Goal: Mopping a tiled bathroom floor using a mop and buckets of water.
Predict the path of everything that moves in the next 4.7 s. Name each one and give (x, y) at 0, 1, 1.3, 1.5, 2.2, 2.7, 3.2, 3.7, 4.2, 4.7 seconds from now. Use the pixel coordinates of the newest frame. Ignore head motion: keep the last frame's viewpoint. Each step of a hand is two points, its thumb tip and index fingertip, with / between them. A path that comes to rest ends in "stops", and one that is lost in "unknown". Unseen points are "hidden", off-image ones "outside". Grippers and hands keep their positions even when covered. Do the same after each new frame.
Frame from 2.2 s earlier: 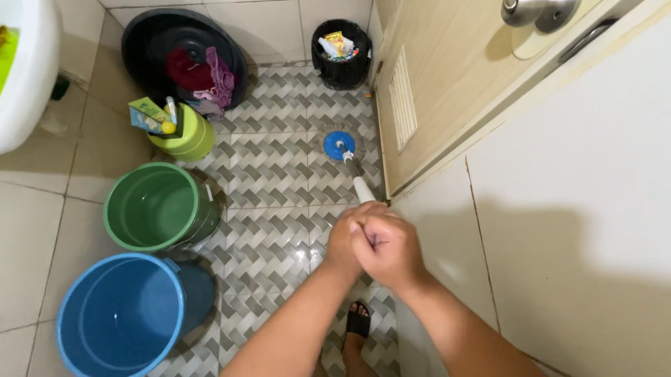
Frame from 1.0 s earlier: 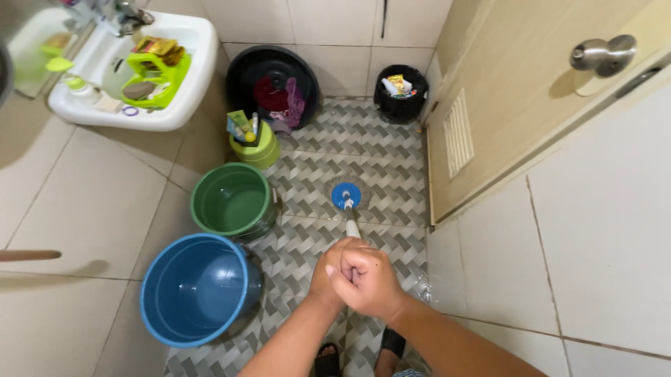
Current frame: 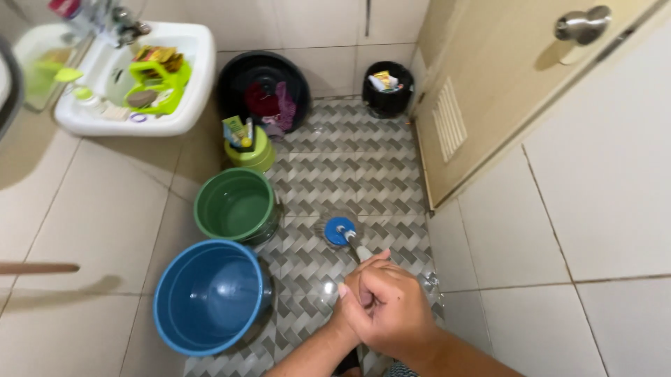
mop with blue round head and white handle: (356, 246) (437, 247) (441, 226) (439, 232) (442, 209) (443, 161) (385, 169) (332, 128) (325, 60) (315, 29)
left hand: (393, 289)/(396, 274) (459, 286)/(465, 277) (452, 266)/(457, 256) (447, 279)/(451, 275) (468, 264)/(467, 254) (468, 201)/(465, 192) (413, 196)/(405, 181) (360, 149)/(357, 144) (321, 90)/(310, 79) outside
right hand: (344, 290)/(372, 302) (435, 273)/(457, 292) (436, 254)/(449, 271) (439, 269)/(453, 287) (450, 244)/(466, 260) (451, 189)/(467, 198) (401, 197)/(416, 197) (339, 141)/(352, 144) (318, 52)/(328, 57) outside

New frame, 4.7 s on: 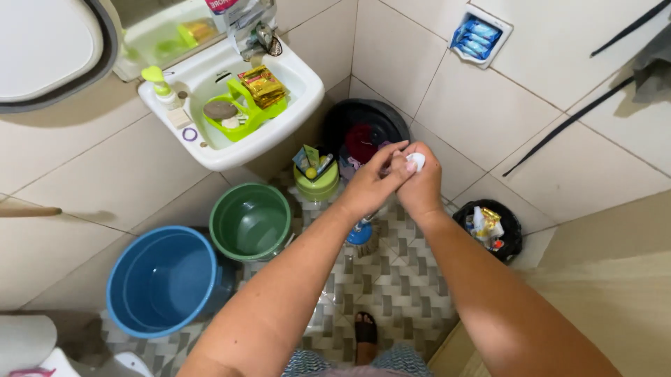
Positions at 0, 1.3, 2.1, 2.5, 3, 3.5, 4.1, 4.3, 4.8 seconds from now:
mop with blue round head and white handle: (375, 209) (415, 151) (369, 162) (319, 144) (231, 171) (261, 208) (232, 185) (219, 164) (248, 206)
left hand: (412, 165)/(408, 142) (406, 105)/(400, 100) (209, 276)/(227, 229) (129, 305)/(157, 237) (106, 299)/(138, 231) (281, 211)/(240, 181) (245, 182)/(217, 170) (234, 166)/(196, 150) (255, 215)/(230, 196)
right hand: (395, 152)/(402, 161) (419, 106)/(429, 109) (350, 126)/(357, 105) (325, 35)/outside (221, 114)/(202, 67) (273, 224)/(261, 221) (247, 202)/(235, 188) (236, 190)/(218, 178) (258, 227)/(250, 209)

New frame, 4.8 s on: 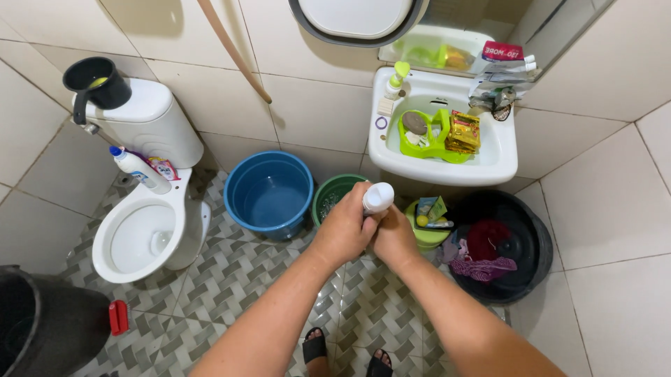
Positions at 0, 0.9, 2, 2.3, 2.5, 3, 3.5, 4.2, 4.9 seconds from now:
mop with blue round head and white handle: (373, 204) (356, 216) (350, 146) (328, 134) (296, 169) (253, 289) (218, 334) (321, 364) (288, 355)
left hand: (374, 216)/(372, 188) (358, 223)/(359, 207) (239, 248)/(252, 209) (210, 283)/(226, 227) (176, 348)/(199, 265) outside/(171, 365) (240, 359)/(179, 348) (357, 332)/(335, 320) (345, 366)/(298, 367)
right hand: (362, 224)/(370, 207) (357, 227)/(351, 207) (340, 134)/(347, 115) (302, 78)/(302, 40) (271, 132)/(263, 99) (253, 292)/(237, 273) (222, 355)/(196, 319) (346, 355)/(325, 357) (337, 348)/(319, 335)

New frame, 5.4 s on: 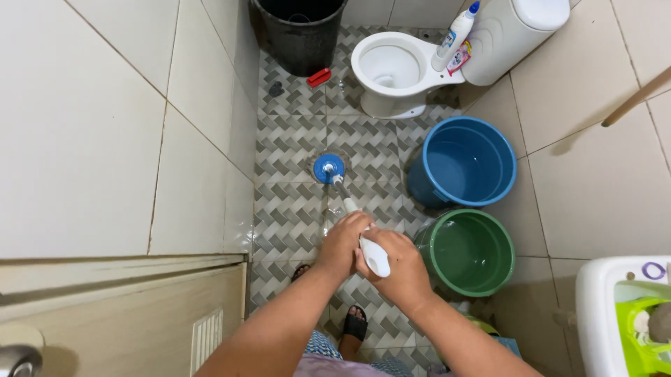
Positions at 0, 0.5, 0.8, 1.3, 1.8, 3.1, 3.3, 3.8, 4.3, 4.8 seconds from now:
mop with blue round head and white handle: (347, 199) (328, 164) (318, 156) (279, 145) (250, 123) (267, 49) (258, 35) (248, 17) stops
left hand: (369, 242)/(369, 228) (348, 215)/(351, 202) (339, 207)/(340, 193) (309, 180)/(306, 164) (274, 159)/(281, 153) (287, 91)/(282, 70) (274, 81)/(273, 60) (272, 49)/(270, 43) (264, 53)/(267, 38) (269, 58)/(269, 50)
right hand: (358, 255)/(366, 235) (337, 239)/(347, 212) (330, 221)/(334, 202) (294, 178)/(294, 161) (256, 171)/(259, 155) (276, 85)/(280, 75) (265, 74)/(269, 62) (253, 38)/(258, 25) (256, 55)/(260, 42) (250, 46)/(254, 37)

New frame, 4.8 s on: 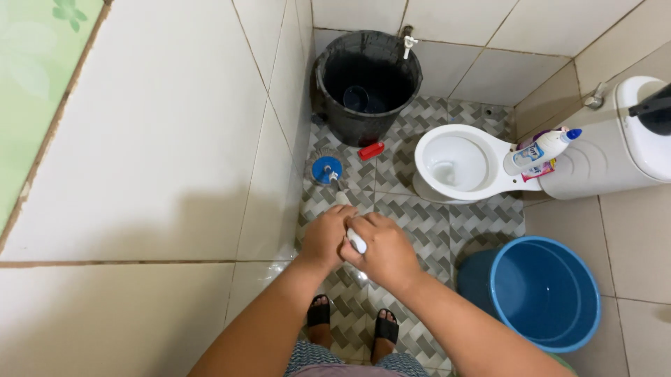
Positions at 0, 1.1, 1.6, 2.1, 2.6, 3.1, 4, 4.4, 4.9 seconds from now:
mop with blue round head and white handle: (341, 194) (416, 204) (423, 194) (398, 203) (378, 198) (411, 220) (429, 237) (445, 253) (501, 257)
small red scrub brush: (371, 150) (371, 150) (371, 150) (359, 162) (337, 160) (320, 153) stops
left hand: (356, 231)/(355, 214) (422, 249)/(432, 249) (427, 246)/(436, 231) (411, 251)/(414, 238) (390, 241)/(391, 229) (438, 267)/(442, 246) (424, 284)/(427, 280) (437, 312)/(450, 303) (457, 300)/(477, 286)
right hand: (346, 244)/(350, 229) (405, 265)/(418, 249) (426, 245)/(438, 228) (408, 262)/(420, 235) (387, 254)/(397, 228) (423, 266)/(441, 263) (395, 269)/(407, 285) (419, 281)/(429, 302) (463, 274)/(465, 288)

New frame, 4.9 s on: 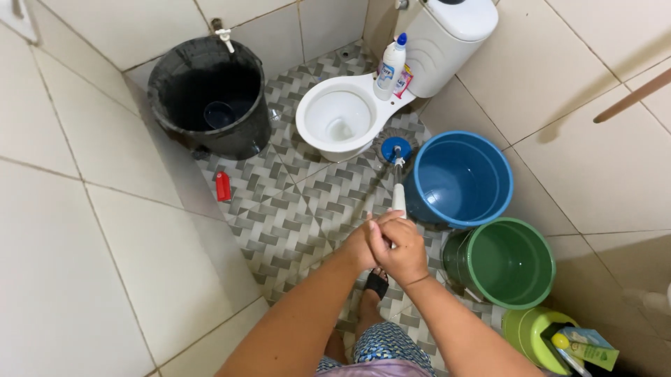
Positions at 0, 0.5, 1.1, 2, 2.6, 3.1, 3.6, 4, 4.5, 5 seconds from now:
mop with blue round head and white handle: (398, 185) (435, 146) (460, 117) (425, 125) (427, 126) (414, 131) (304, 139) (267, 130) (256, 101) (256, 74)
left hand: (395, 242)/(402, 219) (448, 200)/(452, 189) (478, 168)/(481, 163) (423, 185)/(429, 180) (426, 183)/(435, 172) (429, 175)/(434, 169) (362, 173)/(355, 162) (312, 183)/(305, 173) (295, 153)/(291, 152) (291, 124)/(290, 116)
right hand: (371, 225)/(380, 236) (423, 175)/(430, 189) (462, 146)/(471, 159) (403, 155)/(408, 170) (412, 141)/(415, 153) (416, 146)/(421, 160) (319, 155)/(328, 163) (253, 172)/(269, 176) (240, 134)/(257, 142) (247, 96)/(260, 104)

